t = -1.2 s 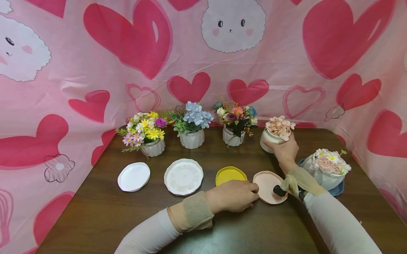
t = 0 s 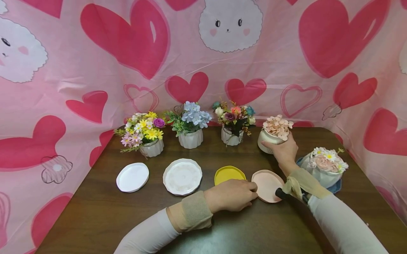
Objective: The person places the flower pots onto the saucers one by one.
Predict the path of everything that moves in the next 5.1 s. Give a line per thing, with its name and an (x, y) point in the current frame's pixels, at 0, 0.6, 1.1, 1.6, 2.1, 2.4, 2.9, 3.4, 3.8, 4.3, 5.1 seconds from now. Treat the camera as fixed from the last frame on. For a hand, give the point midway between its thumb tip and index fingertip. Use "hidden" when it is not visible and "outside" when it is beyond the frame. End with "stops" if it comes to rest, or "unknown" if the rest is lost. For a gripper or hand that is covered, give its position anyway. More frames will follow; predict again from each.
cream pot with peach flowers: (273, 135) (276, 135) (276, 136) (278, 138) (277, 139) (278, 139) (278, 140) (277, 141) (279, 141) stops
right hand: (276, 134) (279, 135) (279, 136) (280, 138) (280, 138) (281, 138) (280, 140) (279, 140) (281, 141) (282, 142) (283, 144)

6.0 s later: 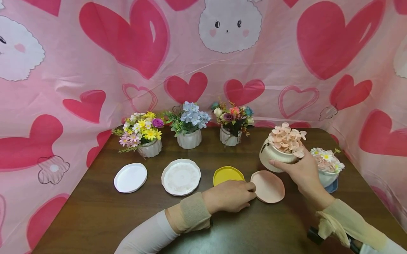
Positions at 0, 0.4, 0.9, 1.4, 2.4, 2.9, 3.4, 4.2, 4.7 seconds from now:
cream pot with peach flowers: (281, 147) (281, 150) (281, 151) (282, 154) (279, 161) (280, 163) (279, 165) (279, 169) (278, 171)
right hand: (283, 149) (283, 151) (283, 155) (283, 157) (279, 166) (283, 166) (281, 168) (280, 172) (281, 173)

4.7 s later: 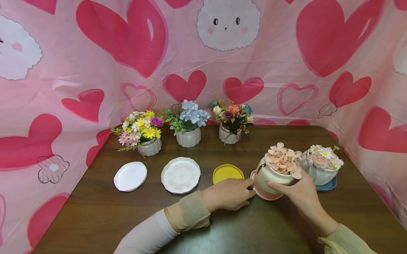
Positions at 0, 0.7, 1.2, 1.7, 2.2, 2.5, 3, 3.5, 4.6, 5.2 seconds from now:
right hand: (280, 171) (278, 175) (279, 175) (278, 175) (276, 176) stops

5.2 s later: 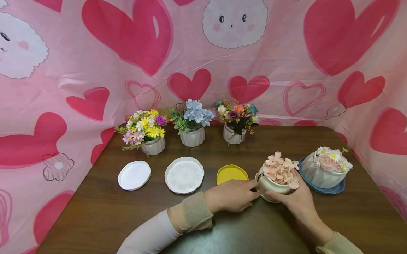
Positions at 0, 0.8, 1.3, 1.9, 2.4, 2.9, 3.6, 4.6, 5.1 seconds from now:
cream pot with peach flowers: (277, 176) (277, 178) (277, 178) (278, 178) (278, 178) (278, 178) (278, 178) (279, 166) (280, 156)
pink saucer: (270, 194) (270, 194) (270, 194) (270, 194) (270, 194) (270, 194) (272, 195) (274, 184) (275, 174)
left hand: (255, 204) (255, 204) (255, 204) (255, 203) (255, 203) (256, 202) (255, 203) (263, 195) (264, 185)
right hand: (281, 180) (281, 181) (281, 181) (286, 186) (294, 193) (291, 202) (286, 207) (286, 195) (288, 184)

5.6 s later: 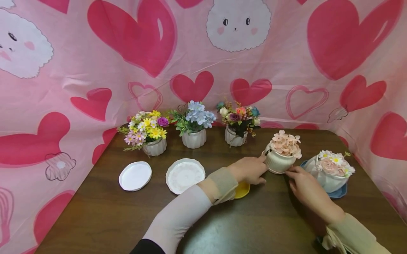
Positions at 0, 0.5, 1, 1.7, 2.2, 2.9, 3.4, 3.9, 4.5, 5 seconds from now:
left hand: (265, 181) (267, 178) (270, 179) (238, 170) (227, 172) (223, 176) stops
right hand: (289, 179) (290, 177) (281, 176) (257, 165) (249, 151) (245, 137) (240, 133) (235, 132) stops

